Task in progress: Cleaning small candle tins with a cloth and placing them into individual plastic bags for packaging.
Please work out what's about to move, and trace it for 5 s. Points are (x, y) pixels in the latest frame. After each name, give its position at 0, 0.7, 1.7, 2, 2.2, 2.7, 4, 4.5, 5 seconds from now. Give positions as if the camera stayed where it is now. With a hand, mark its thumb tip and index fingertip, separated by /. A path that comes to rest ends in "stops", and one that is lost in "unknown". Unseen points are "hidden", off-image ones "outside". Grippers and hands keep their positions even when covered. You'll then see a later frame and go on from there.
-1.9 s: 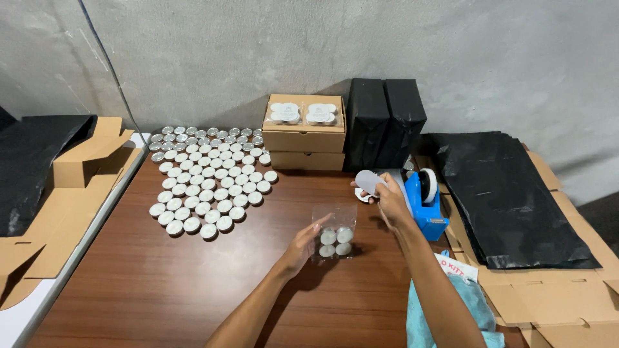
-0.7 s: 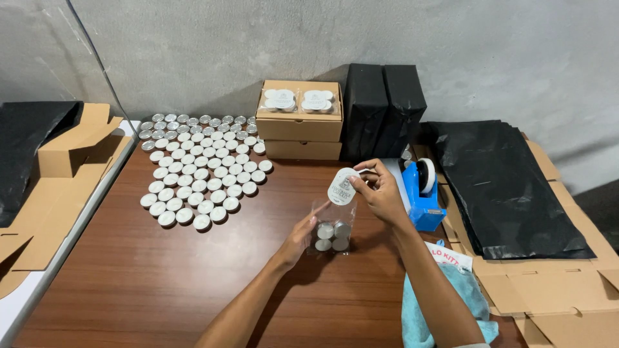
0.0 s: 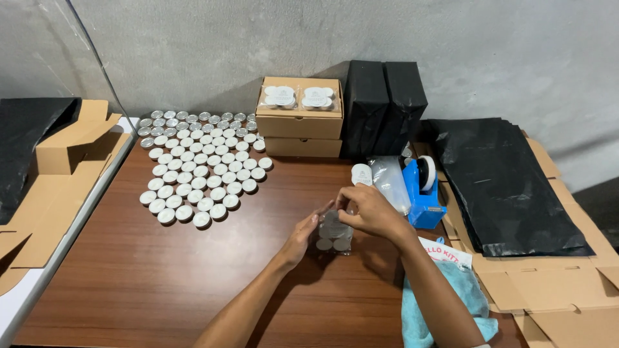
clear plastic bag of four tealights: (334, 235) (333, 240) (332, 240) (331, 240) (331, 240) (331, 241) (329, 231) (337, 223) (339, 224)
round white paper label: (334, 222) (331, 235) (330, 236) (329, 236) (329, 237) (329, 238) (329, 234) hidden hidden
left hand: (319, 213)/(334, 200) (320, 214)/(332, 199) (316, 212)/(330, 198) (317, 213)/(330, 198) (319, 214)/(332, 199) (319, 214)/(331, 198) (311, 213)/(327, 199) (324, 216)/(331, 216) (324, 220)/(319, 220)
right hand: (334, 211)/(342, 210) (336, 229)/(336, 222) (336, 227)/(339, 222) (337, 229)/(338, 224) (335, 231)/(334, 223) (336, 231)/(335, 226) (346, 228)/(344, 216) (352, 219)/(348, 213) (361, 216)/(360, 212)

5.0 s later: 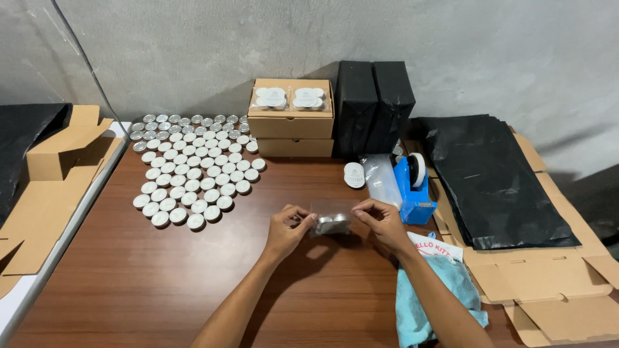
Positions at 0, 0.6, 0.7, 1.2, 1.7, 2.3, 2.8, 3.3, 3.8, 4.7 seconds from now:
left hand: (318, 217)/(313, 218) (315, 212)/(310, 224) (314, 211)/(308, 223) (318, 221)/(313, 207) (321, 229)/(319, 221) (316, 229)/(313, 224) (313, 230)/(309, 219) (320, 231)/(319, 221) stops
right hand: (354, 212)/(352, 209) (352, 213)/(348, 208) (348, 217)/(348, 208) (344, 222)/(346, 219) (339, 228)/(336, 216) (339, 231)/(337, 219) (339, 230)/(337, 219) (340, 232)/(336, 219) (342, 231)/(339, 217) (429, 192)/(427, 197)

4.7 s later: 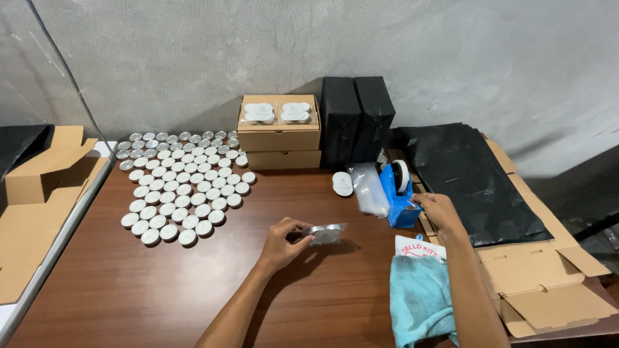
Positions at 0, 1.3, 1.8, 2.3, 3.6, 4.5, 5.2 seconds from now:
clear plastic bag of four tealights: (326, 234) (325, 233) (326, 234) (329, 238) (331, 246) (331, 244) (322, 232)
left hand: (313, 237)/(310, 227) (315, 238)/(313, 225) (316, 237)/(312, 229) (318, 244)/(314, 236) (330, 255)/(321, 252) (329, 255)/(319, 252) (315, 235)/(311, 227)
right hand: (414, 197)/(413, 202) (413, 212)/(412, 216) (412, 214)/(410, 213) (408, 214)/(406, 218) (325, 235)/(325, 236) (328, 232)/(326, 230) (331, 236)/(328, 225)

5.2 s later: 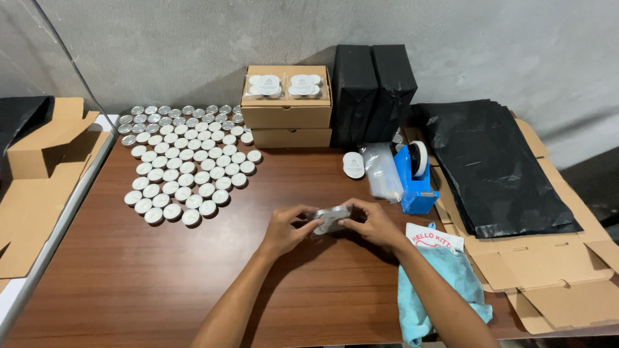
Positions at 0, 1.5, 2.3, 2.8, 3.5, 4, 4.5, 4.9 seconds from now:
clear plastic bag of four tealights: (330, 219) (321, 177) (323, 161) stops
turquoise cloth: (441, 290) (441, 290) (441, 290) (441, 290) (441, 290) (430, 296) (416, 310) (377, 277)
white tealight candle tin: (239, 180) (239, 180) (239, 180) (239, 180) (239, 180) (239, 180) (258, 185) (277, 188)
left hand: (322, 222)/(319, 213) (282, 194)/(284, 196) (281, 195)/(283, 197) (283, 193)/(285, 195) (283, 194)/(280, 209) (263, 193)/(255, 190) (264, 189)/(252, 186) (285, 196)/(271, 187)
right hand: (339, 223)/(336, 212) (319, 202)/(322, 183) (340, 313)/(345, 308) unknown

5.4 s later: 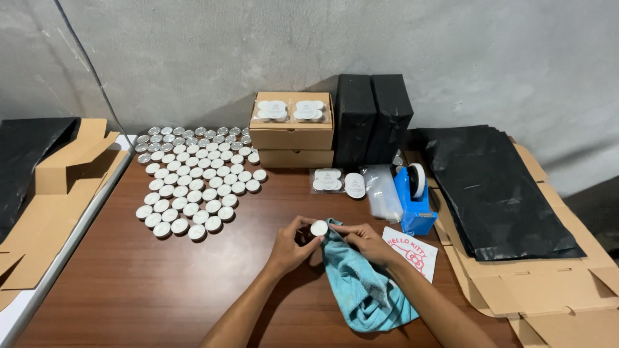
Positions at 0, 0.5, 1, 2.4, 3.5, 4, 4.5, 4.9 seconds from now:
white tealight candle tin: (319, 228) (327, 237) (329, 239) (329, 239) (332, 241) (328, 238) (330, 244) (328, 244)
left hand: (323, 238)/(316, 223) (329, 248)/(324, 231) (330, 251)/(324, 236) (328, 251)/(329, 234) (327, 250)/(330, 234) (326, 248)/(327, 230) (328, 254)/(330, 236) (327, 254)/(328, 237)
right hand: (341, 237)/(329, 224) (333, 245)/(329, 225) (332, 247)/(328, 229) (337, 248)/(331, 239) (335, 254)/(333, 233) (337, 246)/(332, 234) (333, 255)/(329, 232) (331, 256)/(327, 233)

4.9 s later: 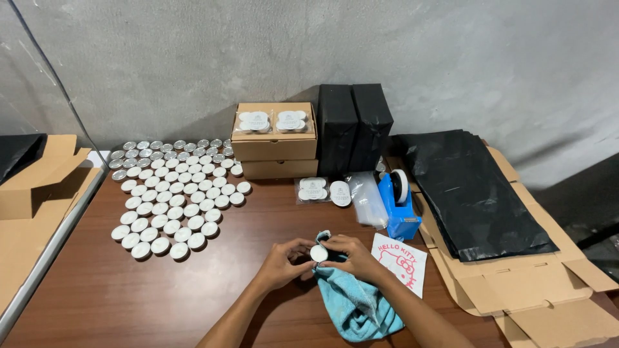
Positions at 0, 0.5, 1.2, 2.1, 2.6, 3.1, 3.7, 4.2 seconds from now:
left hand: (317, 264)/(318, 246) (316, 263)/(317, 246) (317, 263)/(314, 248) (325, 254)/(326, 239) stops
right hand: (321, 266)/(316, 242) (321, 265)/(314, 242) (322, 266)/(319, 241) (329, 256)/(324, 239) (329, 257)/(324, 243) (332, 252)/(327, 244) stops

